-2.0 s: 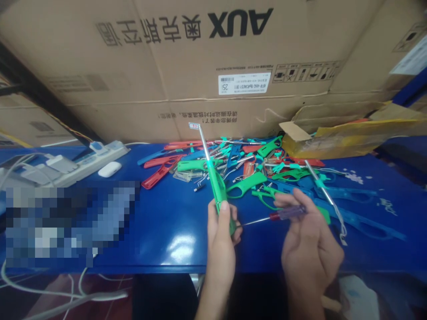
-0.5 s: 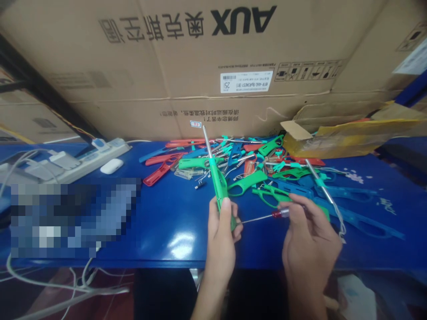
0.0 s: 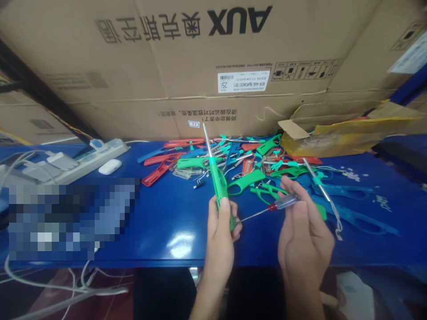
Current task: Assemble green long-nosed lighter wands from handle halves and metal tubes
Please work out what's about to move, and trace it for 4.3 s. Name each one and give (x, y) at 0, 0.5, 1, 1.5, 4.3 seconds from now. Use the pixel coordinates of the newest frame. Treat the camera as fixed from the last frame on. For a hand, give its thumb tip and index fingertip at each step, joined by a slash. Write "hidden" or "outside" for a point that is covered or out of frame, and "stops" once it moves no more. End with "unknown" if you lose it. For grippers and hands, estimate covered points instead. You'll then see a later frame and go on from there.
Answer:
screwdriver with purple and red handle: (272, 208) (271, 206) (270, 221) (266, 216) (270, 218)
left hand: (224, 196)/(233, 204) (224, 196)/(232, 205) (223, 194)/(228, 209) (235, 199)/(237, 189) (237, 199)/(241, 204)
right hand: (295, 200)/(293, 185) (295, 201)/(291, 185) (280, 217)/(292, 212) (280, 223)/(290, 191) (287, 212)/(292, 194)

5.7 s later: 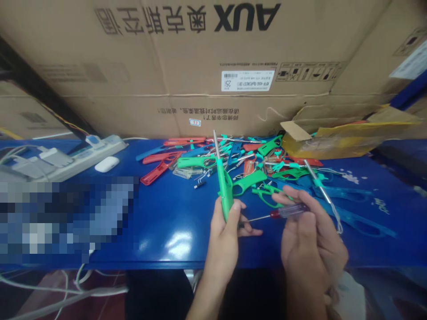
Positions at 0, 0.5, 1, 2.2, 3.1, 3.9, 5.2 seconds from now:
green long-nosed lighter: (224, 183) (220, 183) (234, 182) (234, 182) (225, 182) (224, 181) (218, 181)
screwdriver with purple and red handle: (276, 214) (278, 221) (285, 243) (290, 242) (285, 236) (277, 217) (275, 219)
left hand: (240, 199)/(242, 204) (236, 199)/(239, 204) (242, 203)/(250, 205) (245, 205)/(246, 202) (237, 201)/(242, 205) (237, 201)/(241, 202) (229, 199)/(234, 200)
right hand: (302, 209)/(298, 190) (285, 209)/(289, 207) (282, 248)/(282, 241) (285, 238)/(289, 249) (288, 237)/(293, 223) (292, 213)/(310, 191) (286, 213)/(297, 193)

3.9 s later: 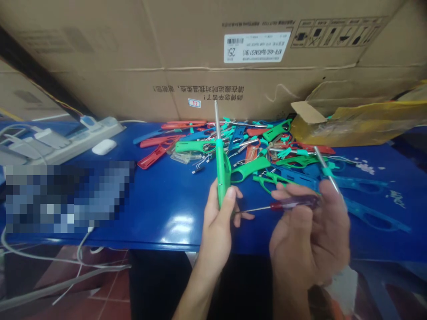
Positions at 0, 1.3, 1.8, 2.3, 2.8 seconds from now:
green long-nosed lighter: (222, 166) (215, 167) (213, 167) (214, 169) (216, 169)
screwdriver with purple and red handle: (278, 206) (275, 209) (272, 201) (271, 214) (275, 210)
left hand: (235, 188)/(240, 189) (226, 186)/(233, 187) (224, 185)/(231, 189) (223, 184)/(230, 190) (228, 185)/(233, 192)
right hand: (295, 203)/(320, 180) (288, 202)/(304, 182) (286, 197)/(296, 178) (274, 214)/(290, 203) (307, 201)/(307, 180)

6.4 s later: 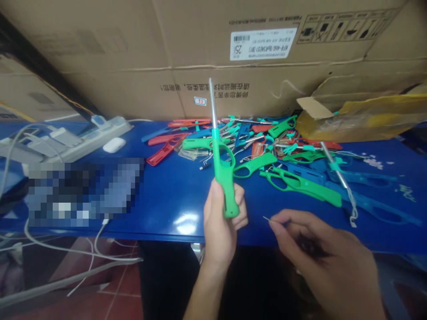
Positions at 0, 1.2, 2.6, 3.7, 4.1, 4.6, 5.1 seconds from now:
green long-nosed lighter: (221, 160) (221, 164) (237, 164) (242, 162) (227, 163) (224, 167) (243, 169)
screwdriver with purple and red handle: (297, 238) (271, 230) (272, 244) (276, 246) (267, 251) (288, 265) (313, 255)
left hand: (219, 179)/(240, 199) (228, 182)/(242, 196) (243, 192)/(254, 203) (246, 192)/(254, 189) (240, 185)/(245, 202) (237, 181)/(239, 199) (251, 185)/(251, 202)
right hand: (270, 224)/(270, 229) (246, 220)/(249, 227) (252, 231)/(252, 237) (258, 227)/(254, 231) (258, 232)/(242, 219) (273, 252)/(261, 221) (372, 272)/(318, 257)

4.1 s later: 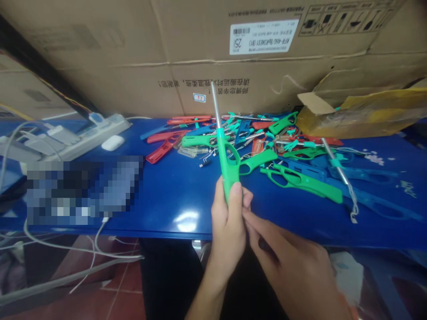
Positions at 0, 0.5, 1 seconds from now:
green long-nosed lighter: (228, 159) (224, 163) (244, 165)
screwdriver with purple and red handle: (268, 247) (289, 261) (315, 250)
left hand: (241, 181)/(245, 199) (237, 177)/(240, 195) (251, 181)/(251, 198)
right hand: (258, 229)/(242, 216) (274, 248)/(262, 217) (375, 267)/(319, 252)

